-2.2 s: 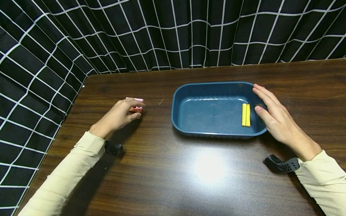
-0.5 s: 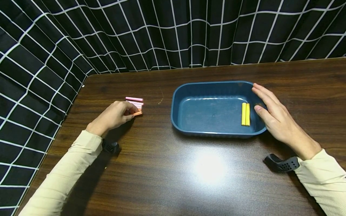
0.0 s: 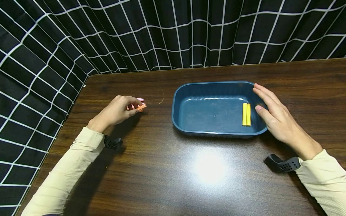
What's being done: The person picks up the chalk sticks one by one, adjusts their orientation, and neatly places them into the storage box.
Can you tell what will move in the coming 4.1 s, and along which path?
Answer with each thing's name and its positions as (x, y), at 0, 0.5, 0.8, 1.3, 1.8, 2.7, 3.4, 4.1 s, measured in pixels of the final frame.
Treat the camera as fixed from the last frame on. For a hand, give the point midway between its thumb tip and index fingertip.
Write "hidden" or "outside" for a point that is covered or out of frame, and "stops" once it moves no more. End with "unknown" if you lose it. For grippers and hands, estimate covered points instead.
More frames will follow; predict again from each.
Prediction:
orange chalk stick: (138, 109) (146, 105) (150, 102) (163, 99) (177, 101) (204, 100) (216, 103) (225, 107)
left hand: (151, 108) (158, 105) (163, 102) (174, 100) (187, 101) (211, 99) (222, 101) (231, 103)

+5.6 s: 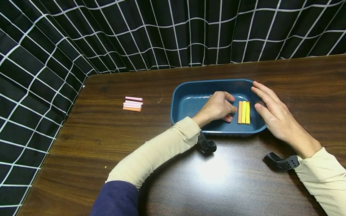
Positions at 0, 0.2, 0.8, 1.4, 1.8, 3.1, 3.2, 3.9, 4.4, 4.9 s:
left hand: (238, 106) (238, 106) (236, 103) (224, 101) (213, 98) (177, 97) (174, 97) (160, 100) (155, 102) (151, 107)

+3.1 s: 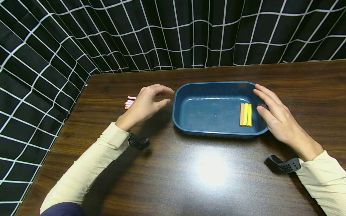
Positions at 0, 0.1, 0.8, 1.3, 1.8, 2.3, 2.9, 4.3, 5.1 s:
orange chalk stick: (127, 109) (127, 109) (127, 109) (127, 109) (127, 109) (127, 109) (136, 110) (138, 110) (143, 103)
left hand: (179, 97) (177, 98) (163, 100) (157, 102) (153, 107) (150, 110) (148, 111) (151, 111) (155, 103)

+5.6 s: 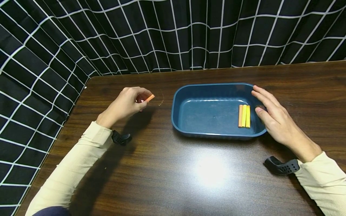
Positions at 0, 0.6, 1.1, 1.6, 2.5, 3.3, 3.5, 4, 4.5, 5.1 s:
orange chalk stick: (147, 101) (157, 96) (170, 96) (184, 97) (207, 102) (220, 105) (224, 106) (228, 110) (230, 113) (237, 115)
left hand: (159, 100) (169, 95) (182, 95) (195, 94) (216, 98) (227, 100) (230, 101) (234, 106) stops

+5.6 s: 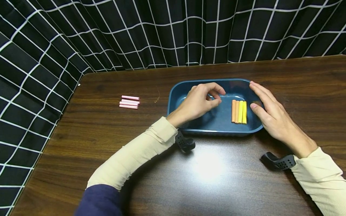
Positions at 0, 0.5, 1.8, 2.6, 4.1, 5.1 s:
left hand: (225, 98) (216, 95) (172, 95) (151, 98) (143, 107) (144, 111)

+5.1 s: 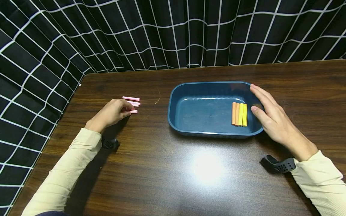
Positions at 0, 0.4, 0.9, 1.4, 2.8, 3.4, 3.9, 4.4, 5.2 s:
pink chalk stick: (130, 112) (132, 109) (136, 105) (143, 103) (181, 96) (198, 99) (208, 102) (218, 104) (225, 109)
left hand: (144, 112) (146, 109) (150, 105) (158, 102) (192, 94) (206, 96) (215, 99) (224, 100) (229, 103)

